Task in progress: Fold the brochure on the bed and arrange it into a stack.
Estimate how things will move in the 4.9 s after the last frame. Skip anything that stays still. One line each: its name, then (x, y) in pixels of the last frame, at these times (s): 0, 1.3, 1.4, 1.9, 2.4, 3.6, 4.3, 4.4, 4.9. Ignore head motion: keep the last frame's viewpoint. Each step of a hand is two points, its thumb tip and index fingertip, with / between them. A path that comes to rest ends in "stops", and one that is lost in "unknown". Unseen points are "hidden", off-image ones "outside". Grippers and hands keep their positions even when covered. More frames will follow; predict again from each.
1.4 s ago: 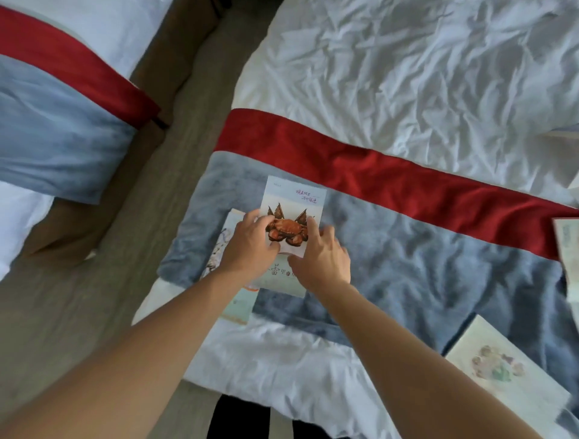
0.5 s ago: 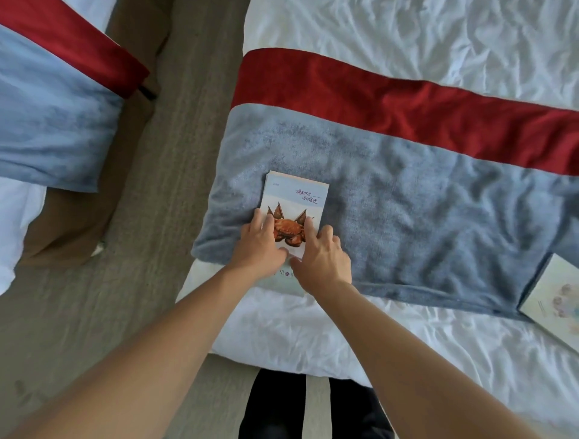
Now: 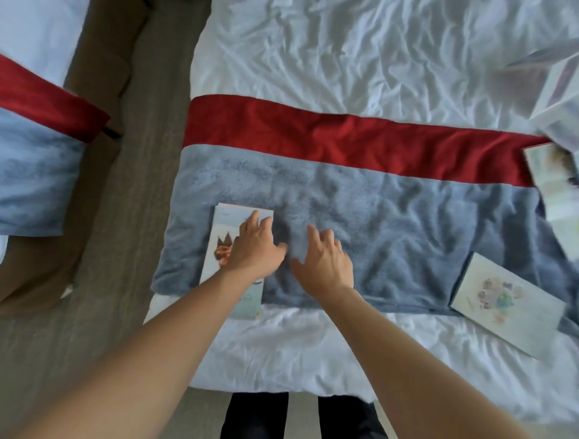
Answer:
cream illustrated booklet: (508, 304) (508, 304) (504, 306) (512, 277) (461, 227) (530, 223) stops
white and teal brochure: hidden outside outside outside outside outside (578, 158) (566, 160) outside
left hand: (282, 241)/(268, 216) (518, 270)/(509, 255) (514, 284)/(506, 266) (490, 256)/(495, 252) (439, 213)/(419, 200) (492, 200)/(497, 193) (520, 172)/(435, 156) (526, 178)/(441, 163) (517, 188)/(491, 177)
right hand: (294, 256)/(311, 226) outside outside (575, 297)/(578, 282) (519, 212)/(517, 205) (576, 157)/(565, 147) (495, 200)/(491, 182) (488, 201)/(480, 180) (511, 168)/(478, 173)

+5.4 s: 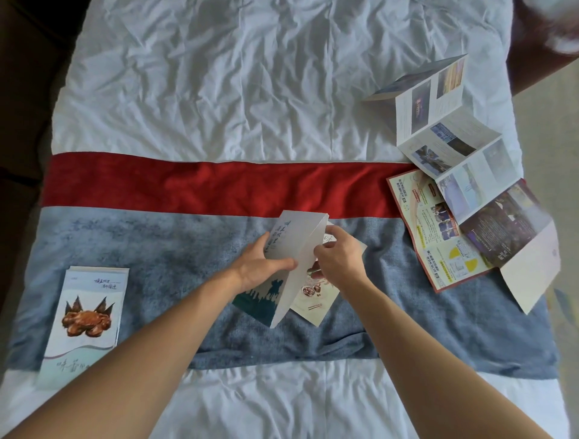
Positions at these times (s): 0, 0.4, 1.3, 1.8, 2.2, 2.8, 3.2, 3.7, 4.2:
cream illustrated booklet: (317, 285) (317, 285) (313, 273) (323, 264) (341, 247) (325, 252) (314, 265) (320, 276) (308, 293)
white and teal brochure: (283, 266) (301, 240) (282, 239) (274, 230) (265, 221) (270, 231) (277, 231) (297, 253) (290, 266)
left hand: (300, 262)/(278, 232) (307, 295)/(271, 230) (282, 281)/(250, 227) (276, 267)/(241, 224) (277, 258)/(232, 215) (278, 264)/(235, 223) (286, 271)/(242, 221) (274, 256)/(263, 241) (269, 279)/(254, 262)
right hand: (323, 252)/(314, 232) (330, 241)/(331, 230) (335, 255)/(354, 243) (350, 264)/(349, 253) (363, 257)/(366, 246) (345, 256)/(347, 245) (333, 260)/(331, 249) (329, 257)/(329, 248) (310, 261)/(324, 238)

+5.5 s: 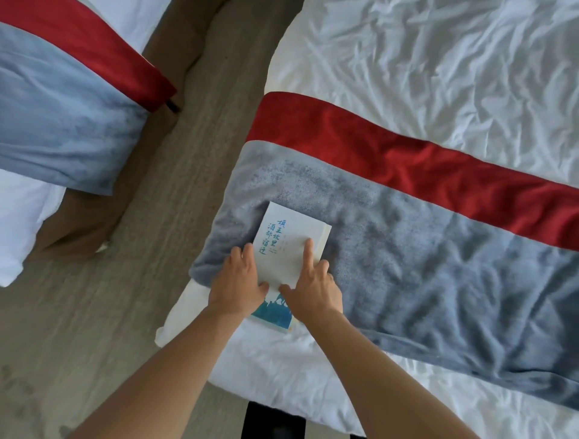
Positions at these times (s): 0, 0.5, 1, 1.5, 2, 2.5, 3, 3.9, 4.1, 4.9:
white and teal brochure: (285, 264) (291, 254) stops
left hand: (269, 283)/(253, 256) (355, 250)/(350, 192) outside outside outside outside outside outside outside outside
right hand: (282, 285)/(312, 238) (371, 254)/(409, 214) outside outside outside outside outside outside outside outside

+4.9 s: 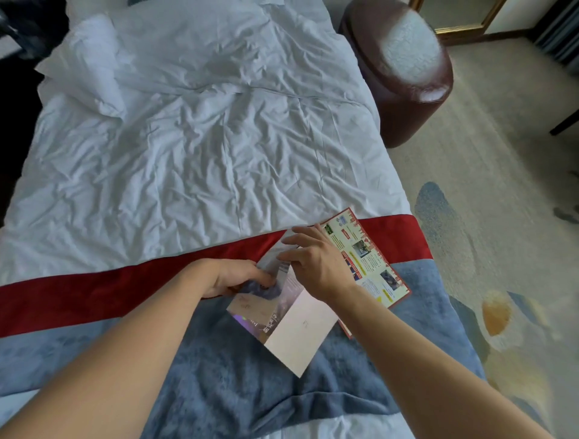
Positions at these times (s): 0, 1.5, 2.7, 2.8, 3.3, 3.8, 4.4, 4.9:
accordion-fold photo brochure: (289, 303) (233, 323) outside outside outside outside stops
left hand: (275, 286)/(275, 286) (222, 292)/(239, 293) outside outside outside outside (192, 344)/(195, 306) (316, 294)/(317, 265)
right hand: (295, 258)/(280, 259) (250, 299)/(240, 256) outside/(27, 412) outside/(20, 427) outside/(32, 433) outside/(25, 411) (211, 342)/(220, 302) (343, 302)/(346, 278)

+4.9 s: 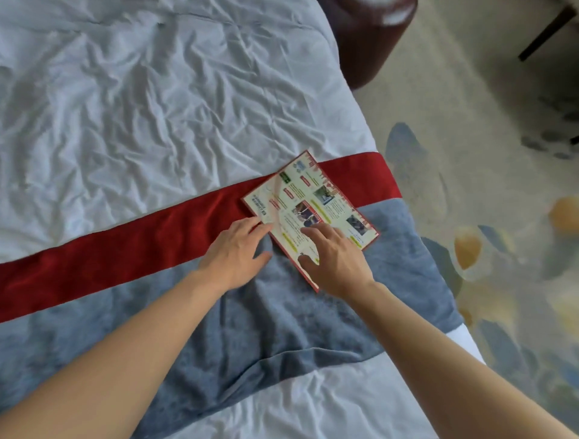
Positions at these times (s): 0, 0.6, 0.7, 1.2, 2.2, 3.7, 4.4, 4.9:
red fire safety leaflet: (309, 217) (314, 223) (316, 224) (321, 240) (244, 224) outside outside outside
left hand: (271, 249)/(270, 217) (276, 211)/(269, 180) (279, 201)/(271, 182) (297, 223)/(293, 214) (242, 226)/(232, 233) outside outside outside
right hand: (302, 253)/(304, 227) (315, 250)/(313, 226) (315, 249)/(314, 228) (349, 222)/(357, 203) (241, 228)/(229, 220) outside outside outside

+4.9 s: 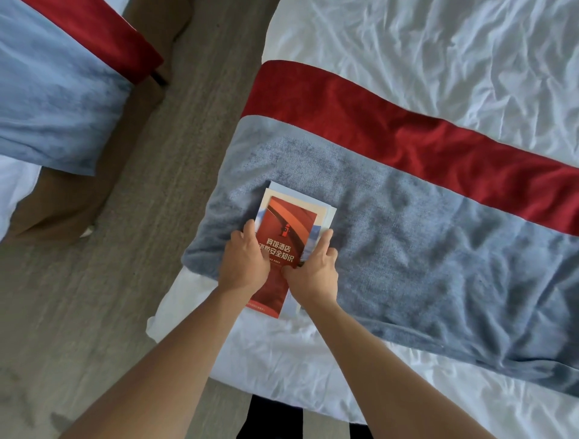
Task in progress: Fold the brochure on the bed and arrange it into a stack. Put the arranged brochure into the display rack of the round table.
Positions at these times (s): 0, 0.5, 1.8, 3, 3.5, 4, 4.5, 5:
accordion-fold photo brochure: (286, 252) (298, 238) hidden hidden hidden outside outside outside
red fire safety leaflet: (279, 256) (290, 241) hidden hidden hidden outside outside outside
left hand: (266, 246)/(252, 223) (279, 227)/(264, 184) unknown
right hand: (288, 265)/(325, 231) (307, 251)/(345, 197) unknown

